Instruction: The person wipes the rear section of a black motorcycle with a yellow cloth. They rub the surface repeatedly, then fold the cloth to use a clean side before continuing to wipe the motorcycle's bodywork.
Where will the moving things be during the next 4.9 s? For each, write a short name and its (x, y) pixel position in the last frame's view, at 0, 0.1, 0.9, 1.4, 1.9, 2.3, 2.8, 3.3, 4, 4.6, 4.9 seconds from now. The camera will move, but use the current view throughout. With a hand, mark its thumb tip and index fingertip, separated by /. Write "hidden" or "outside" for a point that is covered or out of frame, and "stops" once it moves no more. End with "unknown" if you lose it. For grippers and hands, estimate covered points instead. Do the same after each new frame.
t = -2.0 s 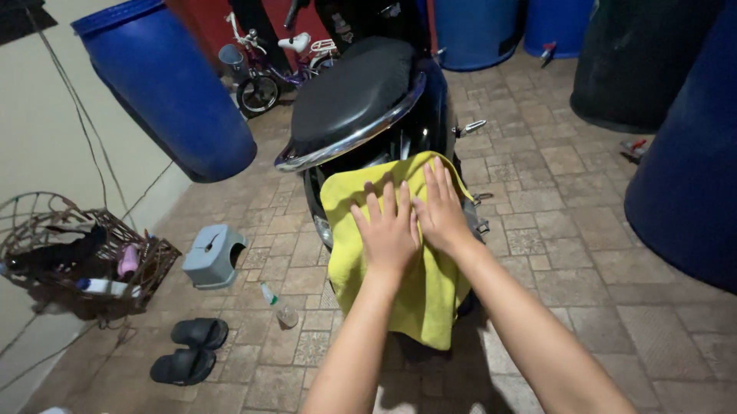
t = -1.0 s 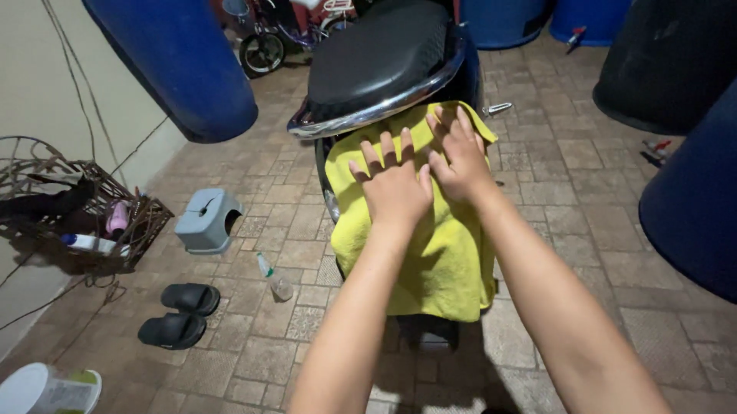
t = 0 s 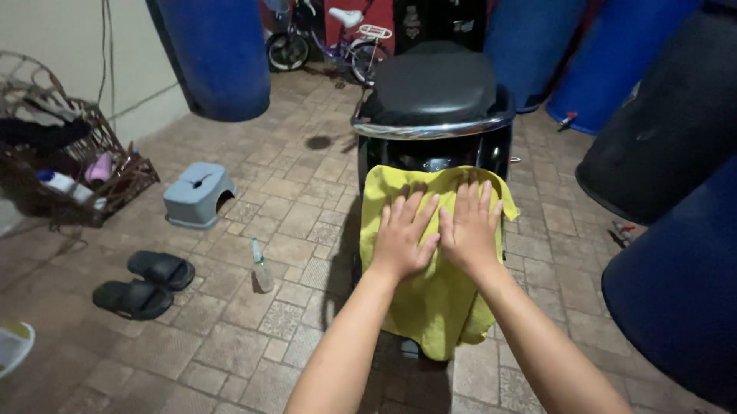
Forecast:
yellow cloth: (434, 255) (429, 254) (420, 228) (417, 239) (426, 239) (427, 242) (433, 252) (427, 250) (434, 251) (434, 244) (426, 235)
left hand: (436, 237)/(436, 199) (432, 233)/(431, 194) (389, 192)/(384, 162) (387, 201)/(379, 171) (425, 200)/(409, 165) (457, 203)/(439, 168) (441, 223)/(431, 190) (453, 212)/(433, 176) (448, 232)/(452, 197) (446, 207)/(428, 171) (453, 205)/(437, 167)
right hand: (441, 213)/(462, 185) (435, 210)/(457, 187) (385, 194)/(407, 164) (389, 198)/(401, 166) (432, 193)/(442, 164) (456, 199)/(468, 171) (449, 219)/(462, 192) (452, 203)/(463, 171) (451, 216)/(461, 189) (445, 188)/(456, 161) (453, 185)/(461, 155)

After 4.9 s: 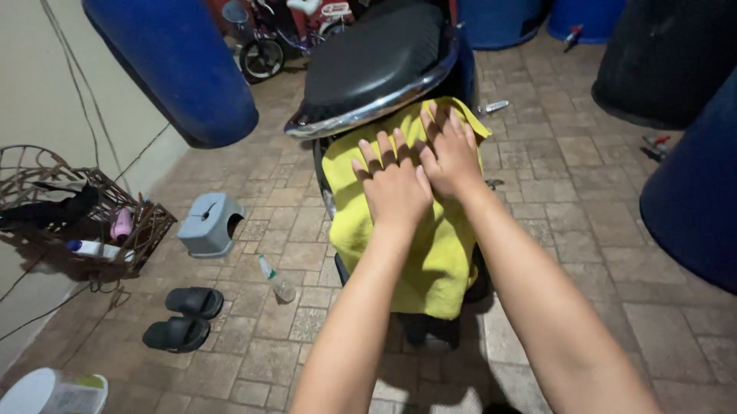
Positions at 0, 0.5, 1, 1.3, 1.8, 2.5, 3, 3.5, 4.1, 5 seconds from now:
yellow cloth: (405, 209) (404, 227) (406, 224) (401, 216) (398, 214) (406, 224) (406, 213) (415, 235) (418, 224) (426, 222)
left hand: (424, 171)/(397, 135) (417, 207)/(402, 167) (405, 187)/(386, 154) (414, 177)/(394, 141) (414, 191)/(399, 157) (391, 196)/(375, 159) (425, 193)/(413, 156) (422, 223)/(411, 183) (409, 188)/(395, 150) (433, 207)/(427, 168)
right hand: (421, 149)/(423, 113) (419, 181)/(428, 148) (404, 172)/(419, 136) (412, 164)/(417, 123) (415, 172)/(421, 137) (387, 181)/(405, 145) (420, 164)/(428, 136) (420, 208)/(428, 171) (405, 175)/(409, 139) (439, 189)/(444, 153)

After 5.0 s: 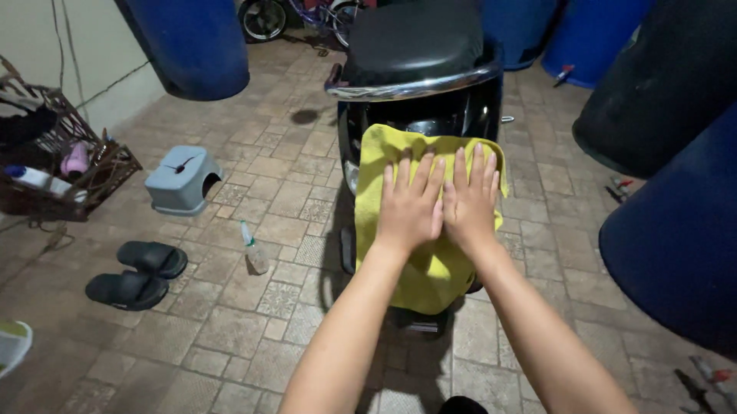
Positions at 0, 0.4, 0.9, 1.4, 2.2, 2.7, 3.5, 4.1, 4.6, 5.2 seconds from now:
yellow cloth: (428, 214) (425, 210) (423, 201) (422, 191) (412, 191) (426, 216) (425, 216) (426, 209) (419, 203) (426, 224)
left hand: (440, 200)/(443, 160) (424, 202)/(427, 159) (407, 178)/(401, 134) (396, 156)/(389, 125) (379, 150)/(365, 128) (413, 191)/(403, 165) (441, 190)/(428, 154) (429, 175)/(415, 135) (446, 171)/(444, 139) (425, 210)/(430, 171)
right hand: (446, 185)/(458, 152) (430, 182)/(446, 149) (405, 163)/(428, 161) (391, 156)/(402, 124) (391, 165)/(391, 134) (430, 203)/(435, 167) (449, 186)/(459, 152) (435, 175)/(445, 152) (444, 163)/(448, 145) (428, 205)/(434, 169)

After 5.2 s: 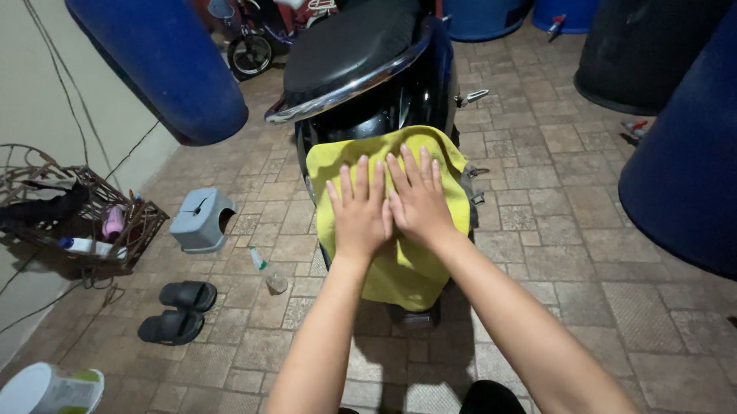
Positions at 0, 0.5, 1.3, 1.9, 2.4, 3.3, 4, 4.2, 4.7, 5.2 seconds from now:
yellow cloth: (390, 214) (380, 195) (392, 204) (397, 209) (384, 193) (394, 204) (381, 179) (384, 190) (382, 202) (390, 187)
left hand: (387, 201)/(381, 163) (381, 166)/(371, 131) (410, 175)/(400, 139) (375, 197)/(371, 160) (372, 155)/(355, 119) (370, 184)/(347, 150) (344, 142)/(326, 124) (350, 157)/(329, 134) (352, 177)/(332, 150) (393, 146)/(365, 114)
right hand: (390, 194)/(389, 159) (381, 155)/(387, 120) (411, 159)/(414, 124) (378, 183)/(385, 149) (376, 148)/(375, 110) (372, 185)/(378, 148) (343, 152)/(349, 115) (349, 163)/(347, 125) (363, 181)/(360, 145) (397, 143)/(395, 105)

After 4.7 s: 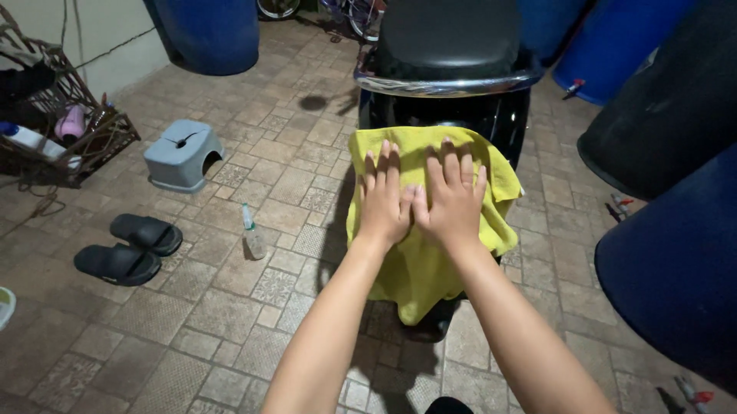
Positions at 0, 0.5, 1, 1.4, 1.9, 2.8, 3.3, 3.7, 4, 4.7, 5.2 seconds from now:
yellow cloth: (431, 219) (442, 207) (437, 212) (440, 228) (433, 208) (441, 226) (435, 203) (438, 207) (440, 226) (440, 211) (441, 213)
left hand: (412, 183)/(396, 148) (463, 167)/(443, 123) (468, 190)/(465, 151) (449, 202)/(437, 164) (457, 169)/(431, 128) (437, 214)/(435, 167) (441, 166)/(417, 125) (465, 184)/(448, 138) (458, 212)/(456, 165) (450, 179)/(432, 136) (472, 195)/(465, 151)
right hand: (418, 191)/(428, 153) (465, 165)/(477, 125) (472, 181)/(491, 147) (458, 198)/(469, 163) (457, 162)/(467, 123) (442, 185)/(458, 158) (443, 155)/(454, 120) (466, 166)/(478, 131) (463, 198)/(483, 166) (454, 165)/(465, 128) (474, 169)/(491, 136)

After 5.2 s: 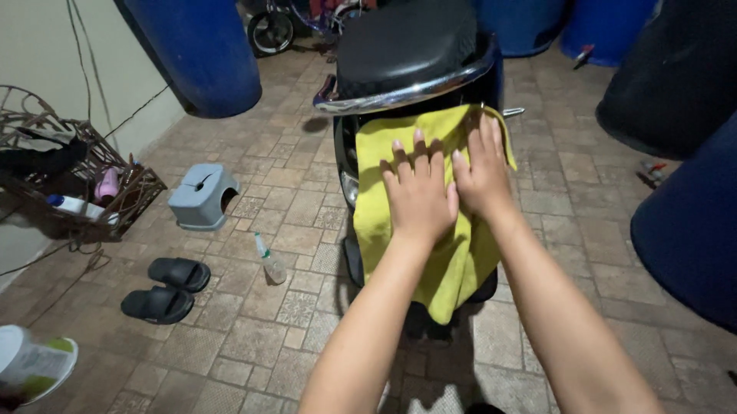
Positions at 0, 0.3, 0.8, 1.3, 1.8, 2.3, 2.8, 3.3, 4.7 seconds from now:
yellow cloth: (428, 209) (434, 222) (423, 211) (418, 186) (413, 205) (418, 205) (410, 214) (418, 221) (421, 224)
left hand: (453, 186)/(435, 144) (445, 208)/(434, 162) (399, 190)/(386, 146) (389, 142)/(371, 119) (389, 168)/(369, 135) (424, 162)/(402, 127) (433, 180)/(421, 143) (409, 176)/(400, 142) (414, 194)/(401, 158)
right hand: (455, 157)/(466, 121) (449, 181)/(462, 145) (400, 169)/(407, 138) (388, 144)/(397, 114) (395, 165)/(394, 132) (431, 161)/(437, 125) (440, 170)/(449, 144) (424, 174)/(439, 135) (413, 181)/(426, 139)

